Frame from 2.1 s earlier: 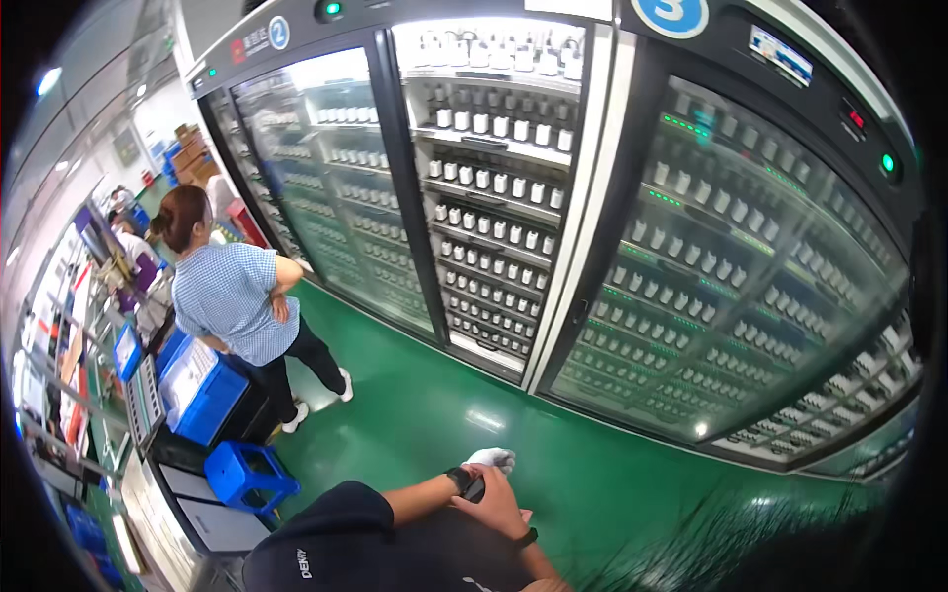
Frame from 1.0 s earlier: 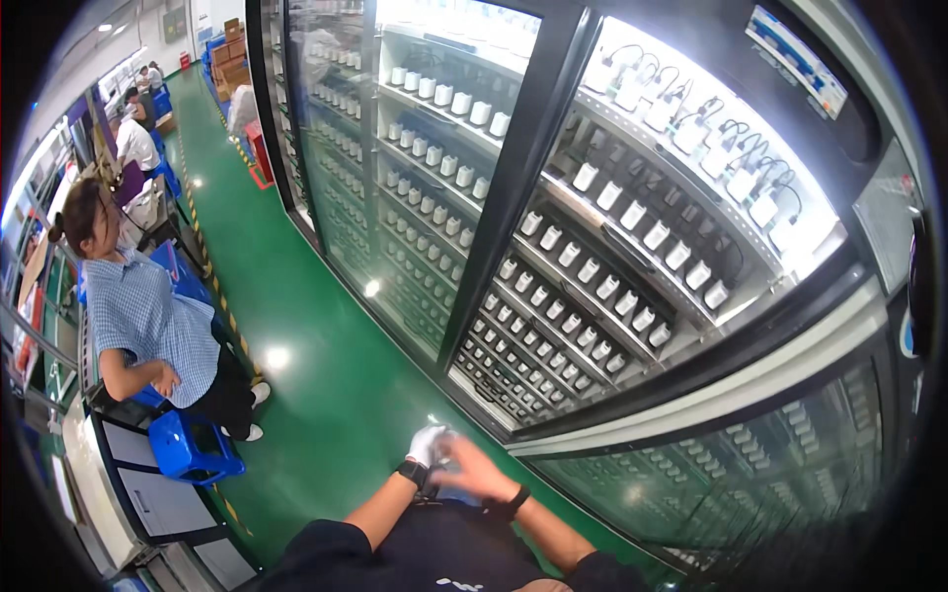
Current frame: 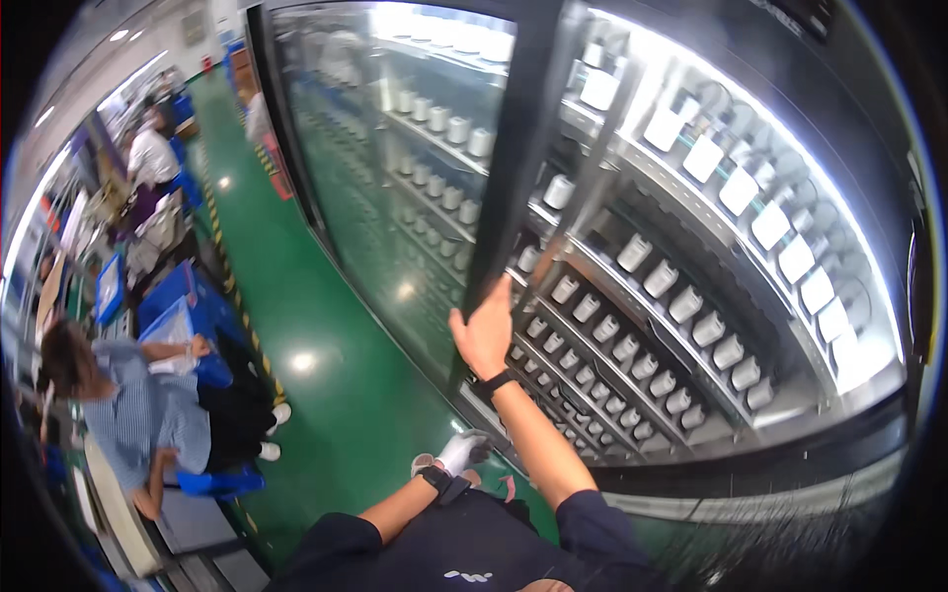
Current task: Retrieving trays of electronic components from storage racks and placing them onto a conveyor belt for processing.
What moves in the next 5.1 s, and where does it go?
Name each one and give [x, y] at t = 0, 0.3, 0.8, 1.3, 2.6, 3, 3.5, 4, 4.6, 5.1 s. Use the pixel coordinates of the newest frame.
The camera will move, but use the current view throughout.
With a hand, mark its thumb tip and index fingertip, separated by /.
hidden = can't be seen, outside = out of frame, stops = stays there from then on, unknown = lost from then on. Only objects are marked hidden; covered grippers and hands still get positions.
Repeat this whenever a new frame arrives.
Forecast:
sliding glass cabinet door: [407, 200] [355, 183] [355, 183] [355, 183] [355, 183] [355, 183] [355, 183] [355, 183] hidden hidden
metal tray of white chargers: [630, 355] [630, 355] [629, 350] [567, 434] outside outside [516, 590] outside outside outside
metal tray of white chargers: [592, 388] [592, 388] [592, 388] hidden [605, 364] [604, 363] [578, 397] [576, 465] [572, 571] outside
left hand: [481, 438]/[490, 438] [477, 436]/[484, 437] [503, 449]/[508, 450] [493, 441]/[501, 447] [578, 409]/[565, 393] [576, 408]/[569, 398] [544, 448]/[533, 435] [513, 488]/[509, 475] [556, 557]/[555, 538] outside
right hand: [460, 310]/[511, 277] [549, 363]/[560, 346] [585, 384]/[594, 389] [466, 498]/[479, 511] outside outside outside outside outside outside

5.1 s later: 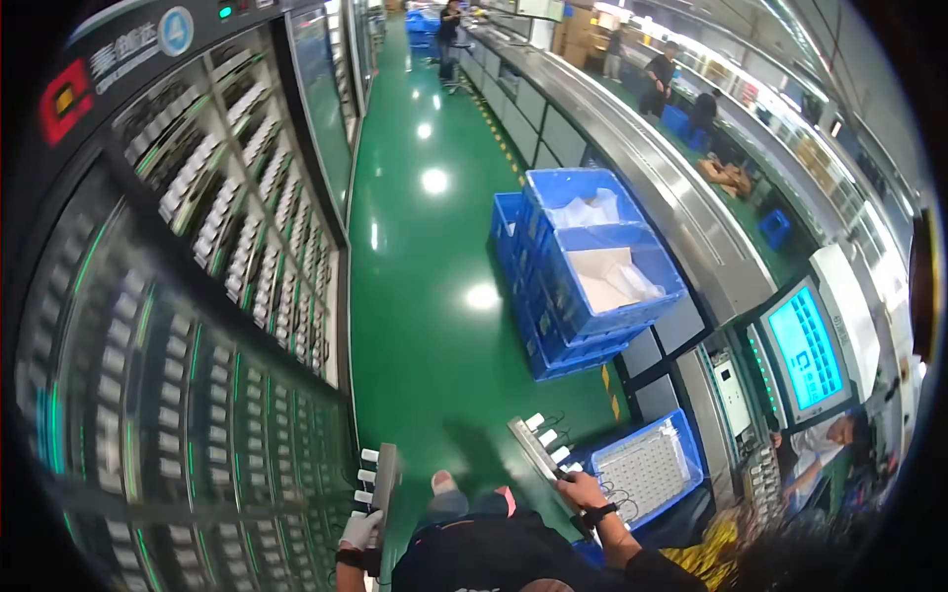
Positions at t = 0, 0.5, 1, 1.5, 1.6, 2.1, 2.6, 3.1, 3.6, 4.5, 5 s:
metal tray of white chargers: [563, 471] [526, 372] [516, 300] [504, 219] [502, 214] [515, 168] [543, 103] [577, 74] [605, 76] [621, 78] [612, 96]
metal tray of white chargers: [376, 503] [384, 302] [411, 167] [446, 89] [457, 78] [508, 46] [556, 34] [592, 41] [598, 38] [596, 48] [589, 71]
left hand: [381, 514]/[382, 527] [378, 344]/[373, 348] [398, 202]/[393, 205] [426, 109]/[427, 107] [435, 92]/[435, 90] [487, 55]/[487, 52] [543, 38]/[541, 37] [593, 52]/[593, 51] [601, 63]/[598, 59] [582, 75]/[583, 69] [563, 95]/[562, 93]
right hand: [553, 483]/[563, 485] [522, 405]/[529, 419] [501, 329]/[509, 348] [494, 249]/[494, 263] [487, 241]/[491, 255] [496, 192]/[497, 203] [534, 125]/[539, 127] [569, 88]/[572, 85] [614, 68]/[609, 66] [618, 95]/[623, 93] [589, 117]/[592, 117]

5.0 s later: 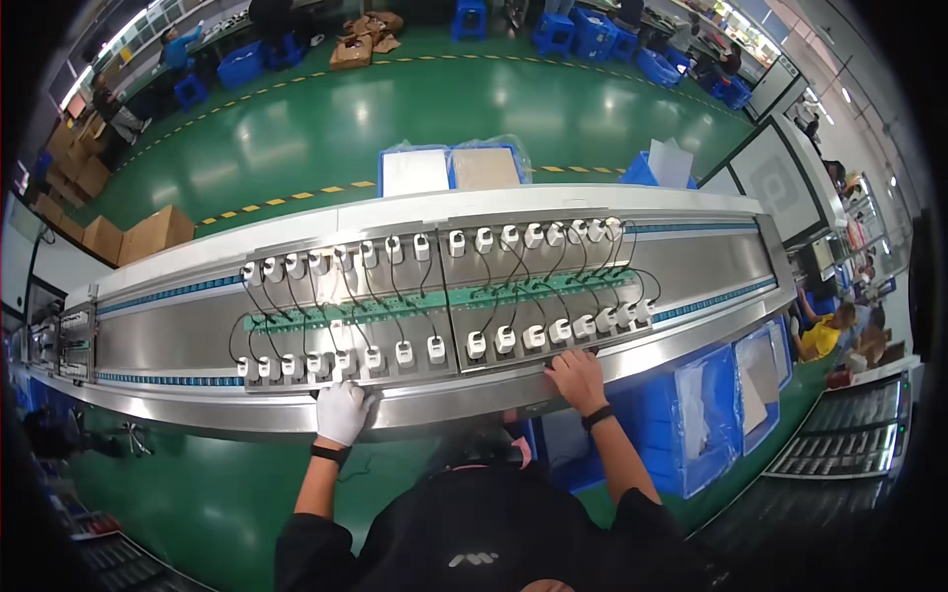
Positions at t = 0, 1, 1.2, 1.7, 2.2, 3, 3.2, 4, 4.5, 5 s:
metal tray of white chargers: [545, 292] [568, 406] [568, 406] [568, 406] [568, 406] hidden hidden hidden hidden hidden
metal tray of white chargers: [348, 311] [428, 489] [428, 489] [428, 489] [428, 489] hidden hidden hidden hidden hidden
left hand: [373, 398]/[359, 399] [662, 515]/[660, 516] [699, 539]/[695, 543] [783, 526]/[780, 527] [807, 490]/[804, 490] [774, 460]/[772, 464] [778, 452]/[775, 455] [820, 409]/[818, 410] [835, 411]/[833, 412] [839, 424]/[837, 425]
right hand: [547, 373]/[558, 370] [610, 556]/[610, 542] [644, 572]/[646, 558] [712, 549]/[710, 546] [762, 508]/[757, 508] [793, 466]/[787, 466] [798, 454]/[789, 455] [830, 430]/[827, 431] [860, 465]/[862, 468] [860, 454]/[859, 457]

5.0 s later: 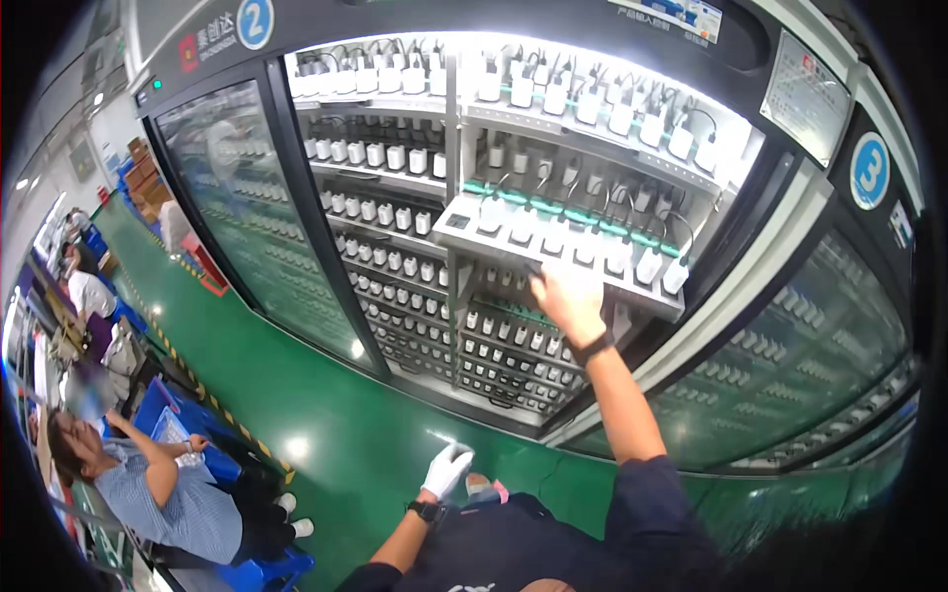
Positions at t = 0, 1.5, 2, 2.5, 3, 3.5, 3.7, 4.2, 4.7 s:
metal tray of white chargers: [570, 229] [644, 538] [637, 539] [637, 529] [689, 575] [733, 572] [742, 577] [716, 589] [747, 579]
metal tray of white chargers: [595, 107] [614, 113] [620, 165] [597, 320] [537, 498] [661, 482] [713, 483] [795, 486] [818, 502]
left hand: [470, 458]/[471, 456] [611, 164]/[597, 136] [586, 219]/[586, 195] [519, 417]/[510, 382] [522, 496]/[507, 483] [647, 489]/[631, 482] [695, 487]/[686, 486] [781, 488]/[780, 482] [807, 501]/[810, 496]
right hand: [535, 284]/[549, 281] [626, 537]/[625, 545] [626, 532]/[621, 545] [639, 539]/[632, 551] [675, 562]/[662, 575] [721, 568]/[704, 581] [728, 579]/[711, 589] [706, 583]/[687, 590] [740, 575]/[728, 578]

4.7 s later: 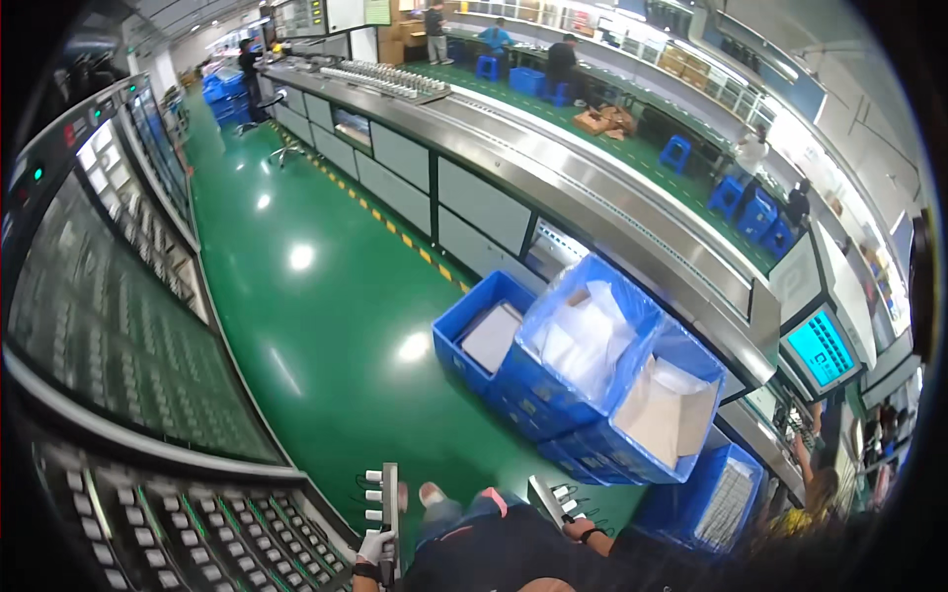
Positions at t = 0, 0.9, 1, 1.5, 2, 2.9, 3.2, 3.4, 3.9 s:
metal tray of white chargers: [555, 506] [468, 336] [463, 322] [458, 281] [502, 186] [566, 120] [580, 124] [578, 126] [554, 145]
metal tray of white chargers: [384, 521] [323, 258] [326, 238] [381, 146] [462, 104] [497, 105] [492, 104] [491, 104] [475, 125]
left hand: [394, 532]/[387, 539] [320, 254]/[318, 249] [322, 227]/[322, 221] [375, 102]/[373, 98] [451, 60]/[452, 57] [495, 67]/[495, 65] [493, 67]/[495, 64] [492, 72]/[494, 67] [459, 119]/[455, 111]
right hand: [563, 526]/[571, 530] [450, 347]/[458, 362] [448, 331]/[456, 345] [459, 280]/[461, 294] [497, 195]/[507, 195] [579, 99]/[577, 101] [583, 97]/[583, 98] [580, 102]/[581, 100] [529, 153]/[537, 152]

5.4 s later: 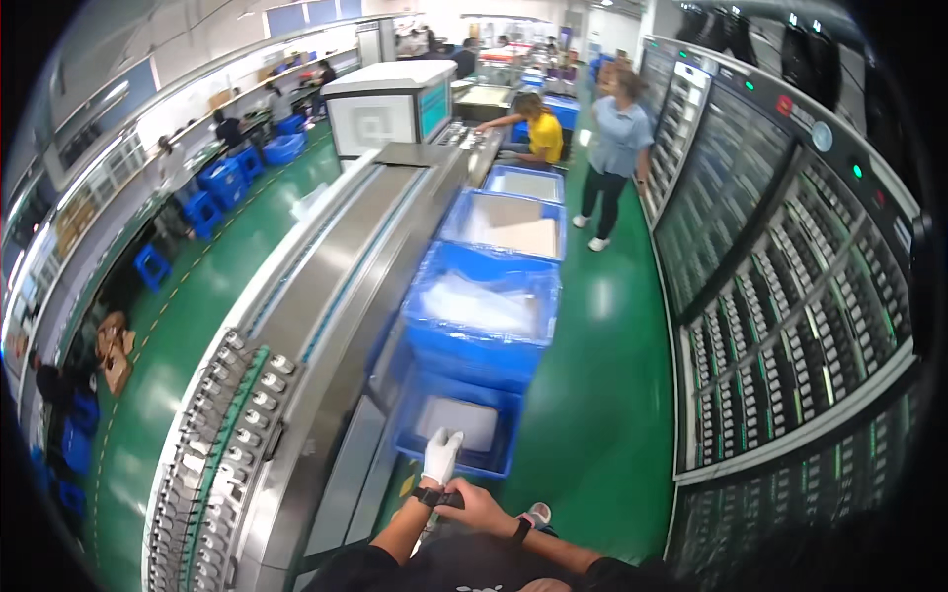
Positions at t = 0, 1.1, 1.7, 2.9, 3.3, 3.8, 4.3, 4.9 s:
left hand: [460, 433]/[459, 440] [681, 321]/[678, 323] [680, 300]/[675, 304] [697, 254]/[698, 257] [691, 249]/[692, 253] [649, 211]/[650, 213] [637, 168]/[637, 171] [634, 143]/[635, 145]
right hand: [438, 509]/[449, 493] [649, 381]/[640, 379] [681, 327]/[670, 335] [703, 257]/[698, 262] [688, 245]/[681, 250] [655, 201]/[653, 208] [641, 162]/[639, 168] [647, 139]/[646, 141]

